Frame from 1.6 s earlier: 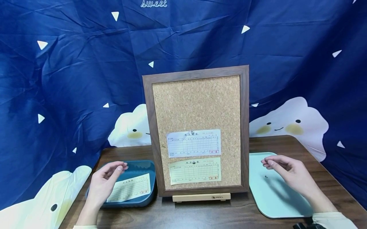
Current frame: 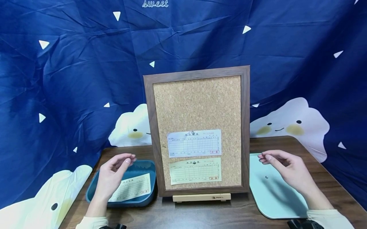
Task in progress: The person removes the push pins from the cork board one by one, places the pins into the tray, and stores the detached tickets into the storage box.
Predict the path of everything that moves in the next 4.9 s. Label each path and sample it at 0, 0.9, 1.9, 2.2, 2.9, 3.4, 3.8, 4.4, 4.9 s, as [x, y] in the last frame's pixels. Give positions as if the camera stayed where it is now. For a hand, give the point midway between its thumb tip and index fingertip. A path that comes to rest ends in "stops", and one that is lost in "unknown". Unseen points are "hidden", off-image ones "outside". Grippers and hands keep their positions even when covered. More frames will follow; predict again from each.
left hand: [135, 156] [141, 153] [146, 152] [148, 151] [151, 149] [154, 147] [155, 147] [158, 145] [161, 144]
right hand: [269, 156] [266, 153] [264, 151] [264, 150] [262, 147] [254, 144] [248, 144] [241, 143] [235, 141]

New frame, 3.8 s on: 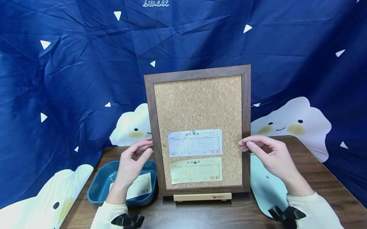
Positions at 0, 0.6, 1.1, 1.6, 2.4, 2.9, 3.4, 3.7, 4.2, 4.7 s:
left hand: [156, 147] [159, 145] [162, 143] [165, 142] [172, 138] [175, 139] [177, 140] stops
right hand: [249, 143] [241, 143] [236, 141] [232, 140] [223, 134] [220, 132] [214, 132] [211, 133] [206, 133] [201, 134]

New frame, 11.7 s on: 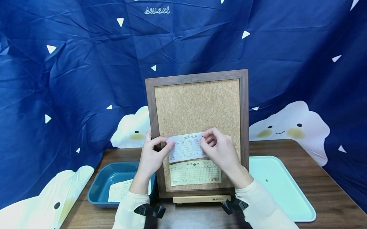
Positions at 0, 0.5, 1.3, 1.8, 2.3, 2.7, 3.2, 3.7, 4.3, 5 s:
pale lavender paper ticket: [193, 146] [192, 146] [188, 146] [184, 147] [179, 143] [177, 143] [175, 143] [174, 144] [172, 145] [169, 147]
small metallic push pin: [202, 136] [205, 136] [209, 137] [211, 137] [213, 137] [215, 138] [217, 139] [220, 139] [223, 139] [228, 141]
left hand: [177, 143] [175, 143] [171, 143] [167, 143] [162, 141] [160, 142] [158, 142] [157, 143] [154, 144] [151, 146]
right hand: [207, 139] [210, 139] [215, 140] [217, 139] [218, 140] [221, 140] [222, 140] [225, 140] [228, 140] [233, 142]

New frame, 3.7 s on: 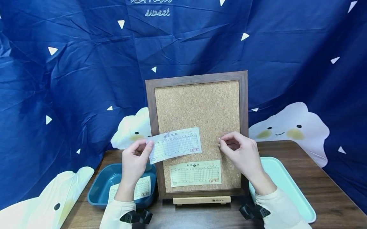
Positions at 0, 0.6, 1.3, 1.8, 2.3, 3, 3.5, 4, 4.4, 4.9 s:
pale lavender paper ticket: [174, 144] [172, 146] [169, 148] [167, 149] [164, 150] [160, 152] [157, 154] [153, 157] [150, 159] [145, 161]
small metallic push pin: [220, 140] [223, 140] [228, 142] [231, 143] [235, 143] [242, 145] [247, 145] [252, 146] [255, 148] [257, 150]
left hand: [157, 144] [154, 145] [151, 147] [149, 149] [145, 149] [142, 151] [139, 152] [136, 154] [132, 156] [127, 158]
right hand: [225, 141] [228, 141] [233, 143] [237, 144] [241, 144] [249, 145] [253, 146] [259, 147] [262, 149] [264, 151]

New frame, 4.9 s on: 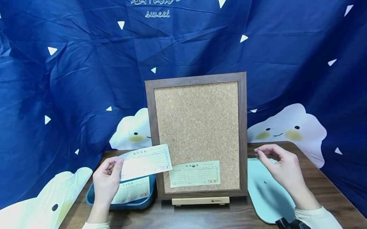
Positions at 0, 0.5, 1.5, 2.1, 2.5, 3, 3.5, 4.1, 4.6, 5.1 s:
pale lavender paper ticket: [144, 162] [140, 164] [133, 171] [129, 173] [126, 175] [123, 177] [123, 180] [124, 181] [126, 182] [125, 187]
small metallic push pin: [256, 151] [260, 153] [265, 159] [267, 163] [268, 166] [271, 170] [273, 174] [274, 178] [274, 181] [273, 187]
left hand: [126, 159] [121, 161] [116, 167] [112, 170] [110, 171] [109, 173] [109, 174] [111, 176] stops
right hand: [263, 151] [265, 154] [270, 160] [273, 164] [274, 167] [277, 170] [279, 175] [279, 179] [279, 181] [280, 182]

